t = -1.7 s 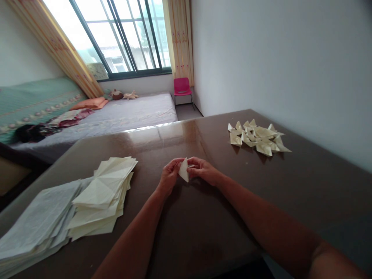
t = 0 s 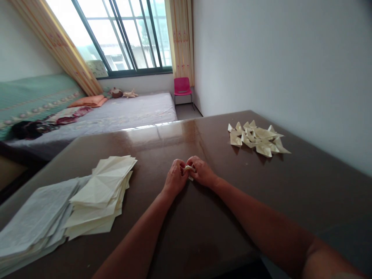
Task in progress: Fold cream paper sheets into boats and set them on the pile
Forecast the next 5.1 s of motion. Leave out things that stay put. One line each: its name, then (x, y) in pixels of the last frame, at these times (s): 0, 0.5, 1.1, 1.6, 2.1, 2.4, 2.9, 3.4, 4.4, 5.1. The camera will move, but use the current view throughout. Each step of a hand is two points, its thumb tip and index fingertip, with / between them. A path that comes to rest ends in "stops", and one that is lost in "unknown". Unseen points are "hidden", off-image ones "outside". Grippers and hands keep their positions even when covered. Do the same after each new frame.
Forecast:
cream paper boat: (189, 170) (190, 173) (190, 173) (190, 173) (190, 172) (188, 170) (190, 173) (191, 172) (188, 168) (183, 162)
left hand: (187, 170)/(186, 168) (186, 174)/(188, 175) (189, 174)/(188, 175) (187, 181)/(192, 171) (188, 184)/(192, 177) (191, 180)/(193, 180) (189, 173)/(187, 170) (188, 169)/(190, 168) (182, 163)/(184, 163) (188, 170)/(180, 159)
right hand: (190, 171)/(188, 167) (195, 172)/(193, 172) (192, 174)/(191, 171) (194, 175)/(189, 169) (196, 185)/(193, 182) (194, 177)/(190, 175) (194, 173)/(192, 169) (190, 168)/(191, 168) (191, 161)/(193, 163) (194, 156)/(196, 158)

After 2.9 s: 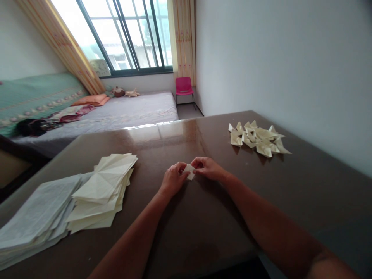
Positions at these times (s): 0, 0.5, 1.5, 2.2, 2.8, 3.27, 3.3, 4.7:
cream paper boat: (189, 171) (190, 170) (188, 166) (183, 161) (182, 159) (186, 160) (186, 160) (219, 136)
left hand: (188, 172)/(187, 168) (188, 168)/(189, 166) (181, 161)/(184, 162) (188, 169)/(180, 158) (182, 161)/(174, 161) (185, 163)/(180, 157) (185, 163)/(181, 157) (179, 163)/(178, 156)
right hand: (193, 172)/(192, 168) (190, 167)/(190, 167) (191, 160)/(193, 161) (194, 155)/(196, 157) (192, 158)/(194, 155) (189, 163)/(191, 161) (189, 163)/(191, 161) (220, 138)/(220, 137)

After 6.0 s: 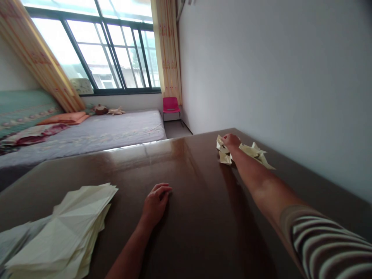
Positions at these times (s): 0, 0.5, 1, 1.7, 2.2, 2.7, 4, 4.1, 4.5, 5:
creased cream paper sheet: (67, 223) (67, 223) (67, 223) (76, 223) (75, 222) (72, 217) (173, 186) (172, 187) (172, 186) (172, 183)
left hand: (168, 192)/(172, 191) (162, 192)/(169, 186) (108, 203)/(93, 201) (106, 202)/(97, 204) (113, 198)/(103, 199) (105, 202)/(106, 200) (164, 197)/(167, 190) (164, 197)/(168, 191) (164, 201)/(170, 191) (174, 207)/(176, 194)
right hand: (222, 138)/(224, 141) (178, 196)/(176, 190) (181, 193)/(178, 191) (182, 192)/(179, 193) (182, 192)/(179, 193) (183, 191)/(179, 192) (186, 182)/(183, 173) (186, 182)/(183, 179) (185, 182)/(183, 180) (183, 180)/(180, 177)

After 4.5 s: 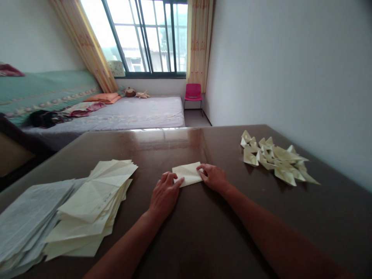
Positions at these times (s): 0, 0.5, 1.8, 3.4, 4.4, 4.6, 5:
cream paper boat: (248, 139) (248, 139) (248, 139) (248, 139) (224, 131) (231, 136) (230, 136)
cream paper boat: hidden hidden (287, 147) (252, 134) hidden hidden hidden
left hand: (178, 186)/(184, 179) (186, 195)/(190, 182) (182, 189)/(184, 180) stops
right hand: (200, 172)/(197, 170) (198, 170)/(195, 167) (267, 148)/(266, 147) (249, 134)/(248, 134) (224, 129)/(225, 128) (232, 134)/(233, 132) (230, 138)/(232, 135)

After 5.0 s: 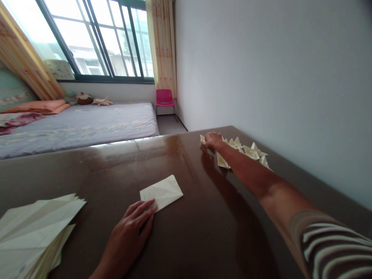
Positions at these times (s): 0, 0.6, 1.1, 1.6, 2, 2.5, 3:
cream paper boat: hidden hidden (237, 143) (231, 141) (224, 138) (226, 138) hidden
right hand: (204, 143)/(205, 140) (219, 137)/(219, 133) (237, 141)/(238, 140) (235, 146)/(235, 143) (228, 140)/(229, 137) (226, 141)/(228, 143) (205, 148)/(208, 146)

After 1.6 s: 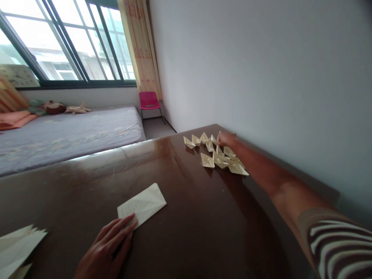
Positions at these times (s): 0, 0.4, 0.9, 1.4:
right hand: (220, 144)/(220, 141) (213, 139)/(214, 136) (210, 141)/(212, 142) (189, 150)/(192, 147)

